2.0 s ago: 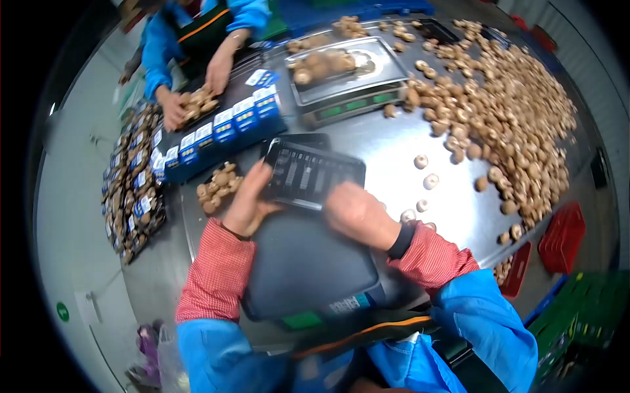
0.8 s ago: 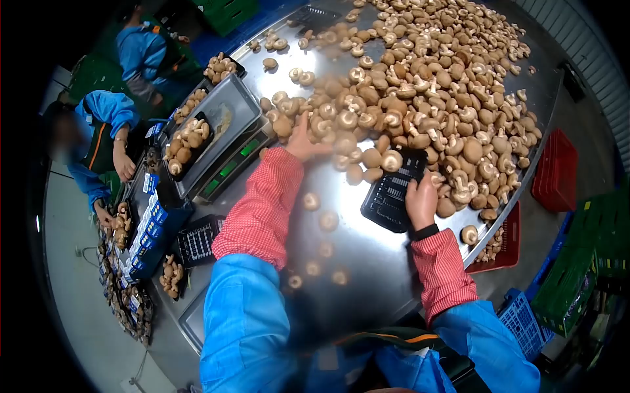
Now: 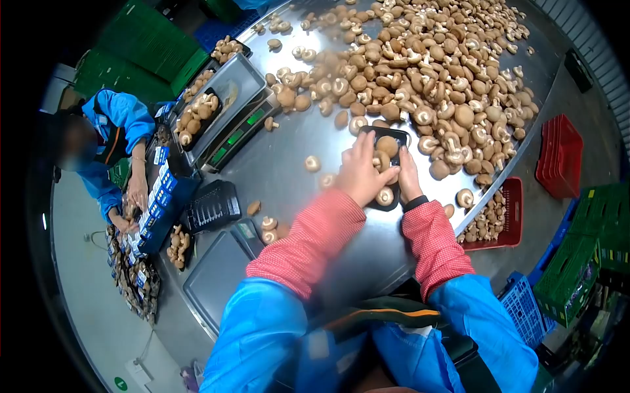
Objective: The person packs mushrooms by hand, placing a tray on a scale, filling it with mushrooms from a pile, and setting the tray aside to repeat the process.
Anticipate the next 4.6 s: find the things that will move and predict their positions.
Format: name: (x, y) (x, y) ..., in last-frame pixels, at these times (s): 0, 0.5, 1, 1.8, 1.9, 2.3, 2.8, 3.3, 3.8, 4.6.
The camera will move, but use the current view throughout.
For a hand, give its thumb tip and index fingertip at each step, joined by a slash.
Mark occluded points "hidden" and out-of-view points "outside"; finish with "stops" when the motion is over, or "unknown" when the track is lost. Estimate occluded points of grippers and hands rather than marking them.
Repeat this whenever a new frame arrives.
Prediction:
black plastic tray: (381, 167) (369, 213) (273, 251) (226, 296) (226, 296) (218, 303) (225, 296) (228, 297) stops
mushroom with pale underside: hidden hidden hidden (274, 234) (234, 270) (209, 294) (221, 286) stops
left hand: (393, 170)/(371, 133) (336, 210)/(324, 184) (246, 276)/(242, 255) (198, 298)/(192, 287) (195, 301)/(188, 291) (200, 293)/(193, 278) (200, 290)/(203, 286) (211, 301)/(202, 295) (228, 321)/(210, 311) (211, 326)/(199, 319)
right hand: (404, 147)/(392, 146) (402, 189)/(380, 188) (319, 221)/(320, 210) (269, 251)/(266, 234) (235, 286)/(220, 272) (212, 306)/(194, 295) (213, 287)/(210, 279) (216, 290)/(217, 285) (249, 277)/(249, 272) (296, 247)/(292, 236)

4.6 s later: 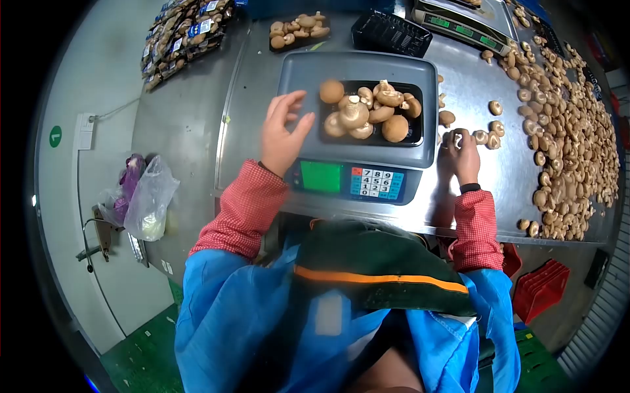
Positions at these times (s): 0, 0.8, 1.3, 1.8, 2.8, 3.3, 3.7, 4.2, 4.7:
black plastic tray: (372, 113) (369, 105) (355, 47) outside outside stops
black plastic tray: (392, 34) (392, 34) (392, 31) (392, 37) (477, 150) (508, 246) (514, 261) (529, 204) (523, 173)
mushroom with pale underside: (389, 95) (388, 91) (369, 31) hidden hidden hidden hidden hidden hidden
left hand: (310, 115)/(304, 95) (318, 120)/(319, 108) (304, 67)/(304, 54) outside (481, 113)/(489, 107) (542, 226)/(551, 217) (535, 224)/(542, 230) (545, 184)/(563, 169) (540, 181)/(556, 156)
right hand: (449, 139)/(456, 129) (423, 118)/(422, 113) (404, 43)/(409, 41) (399, 48)/(401, 48) (507, 167)/(529, 152) (528, 257)/(528, 251) (532, 272)/(535, 270) (550, 214)/(550, 217) (550, 177)/(550, 176)

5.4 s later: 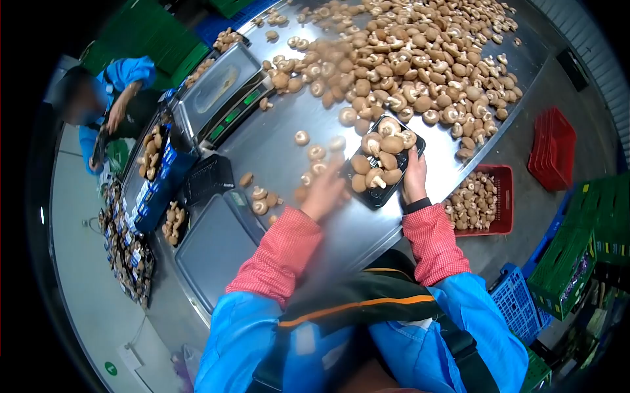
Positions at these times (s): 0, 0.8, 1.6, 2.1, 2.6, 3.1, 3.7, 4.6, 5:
black plastic tray: (384, 161) (231, 227) (213, 247) stops
large brown mushroom: hidden hidden hidden hidden hidden hidden (190, 255) (192, 259) (190, 283)
left hand: (340, 179)/(339, 163) (205, 247)/(206, 239) (208, 272)/(193, 260) (210, 272)/(188, 260) (200, 271)/(178, 265) (184, 294)/(176, 291) (205, 300)/(203, 294) (200, 265)/(181, 258) (198, 287)/(183, 281)
right hand: (415, 146)/(401, 145) (326, 163)/(334, 146) (217, 264)/(209, 261) (294, 185)/(287, 174) (445, 181)/(440, 173) (285, 184)/(283, 161) (191, 253)/(186, 244) (228, 211)/(228, 205) (290, 200)/(280, 190)

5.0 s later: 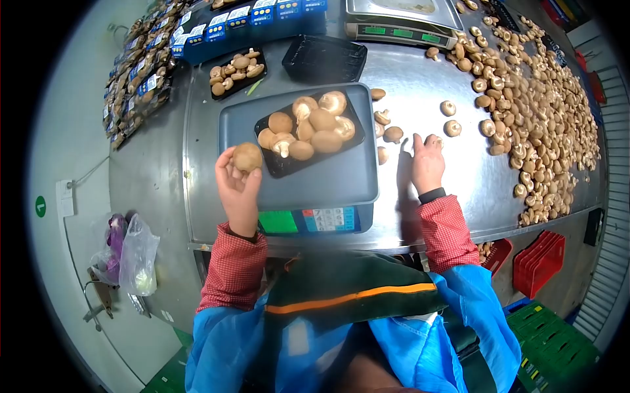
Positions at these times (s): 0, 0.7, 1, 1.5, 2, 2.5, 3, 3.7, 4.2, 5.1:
black plastic tray: (309, 134) (309, 134) (309, 134) (309, 134) (296, 140) (285, 62) (270, 0) outside stops
black plastic tray: (325, 60) (325, 60) (325, 60) (325, 60) (325, 60) (346, 54) (324, 57) (414, 114) (503, 228) (514, 157)
large brown mushroom: (247, 157) (257, 187) (335, 208) (499, 273) hidden hidden hidden hidden hidden hidden
small brown mushroom: (434, 143) (283, 141) (281, 142) (281, 142) (269, 145) (254, 73) hidden hidden hidden hidden
left hand: (258, 171)/(236, 147) (267, 201)/(244, 177) (336, 226)/(326, 192) (265, 171)/(254, 166) (254, 168)/(252, 155) (242, 97)/(240, 84) (242, 26)/(238, 25) (380, 92)/(384, 78) (477, 155)/(483, 128) (503, 165)/(512, 129)
right hand: (418, 151)/(419, 135) (289, 147)/(287, 136) (351, 210)/(347, 172) (510, 279)/(501, 268) (428, 154)/(423, 152) (336, 74)/(344, 68) (333, 73)/(336, 72) (407, 163)/(417, 154) (516, 236)/(524, 230) (528, 159)/(528, 156)

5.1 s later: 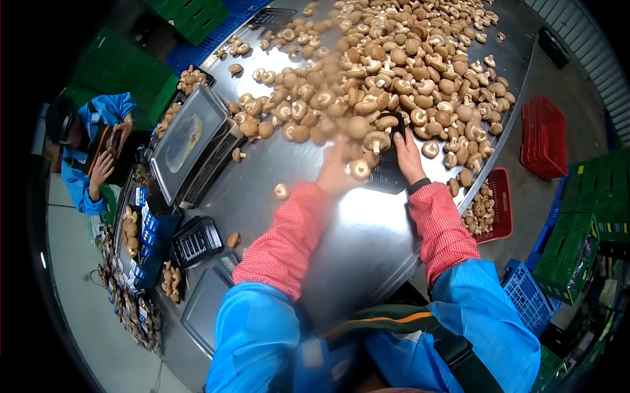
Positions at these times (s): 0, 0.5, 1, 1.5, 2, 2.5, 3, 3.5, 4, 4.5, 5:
black plastic tray: (380, 152) (381, 192) (306, 267) (215, 320) (202, 341) (202, 341) (204, 339) (203, 339) (213, 325) (216, 320) (219, 318)
round brown mushroom: hidden hidden (275, 245) (202, 300) (190, 312) hidden hidden hidden hidden hidden hidden
left hand: (370, 183)/(347, 135) (384, 204)/(350, 168) (285, 255)/(272, 232) (206, 308)/(199, 293) (192, 315)/(180, 308) (236, 350)/(234, 345) (223, 329)/(187, 323) (206, 336)/(180, 328) (208, 341)/(193, 335) (205, 325)/(201, 324) (207, 336)/(202, 330)
right hand: (397, 134)/(399, 125) (404, 174)/(387, 175) (336, 245)/(324, 235) (250, 325)/(252, 314) (257, 313)/(260, 310) (289, 307)/(288, 300) (216, 298)/(214, 278) (204, 297)/(201, 286) (207, 294)/(205, 287) stops

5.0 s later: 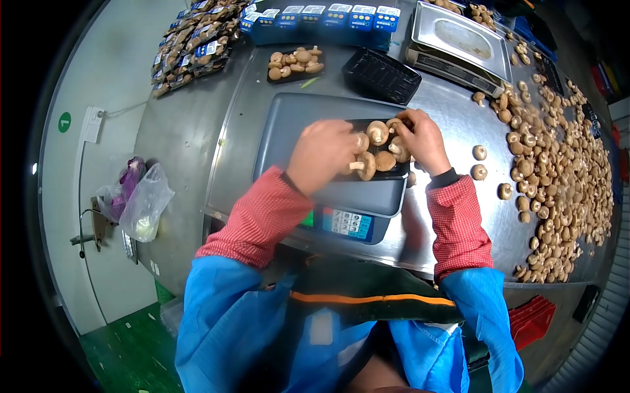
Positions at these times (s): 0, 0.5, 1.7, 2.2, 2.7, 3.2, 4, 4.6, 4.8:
black plastic tray: (364, 149) (357, 154) outside outside stops
black plastic tray: (382, 76) (382, 76) (383, 78) (389, 77) (478, 232) (523, 234) (511, 206) (505, 226) (495, 212)
left hand: (350, 148)/(356, 139) (317, 170)/(315, 163) (306, 4)/(302, 6) (360, 39)/(366, 47) (496, 209)/(499, 199) (513, 158)/(511, 119) (527, 220)/(538, 179) (514, 206)/(509, 183) (505, 191)/(503, 179)
right hand: (399, 123)/(402, 117) (388, 136)/(387, 133) (389, 97)/(392, 95) (428, 97)/(433, 96) (499, 226)/(505, 216) (537, 240)/(544, 240) (536, 215)/(534, 210) (530, 241)/(526, 230) (528, 228)/(523, 216)

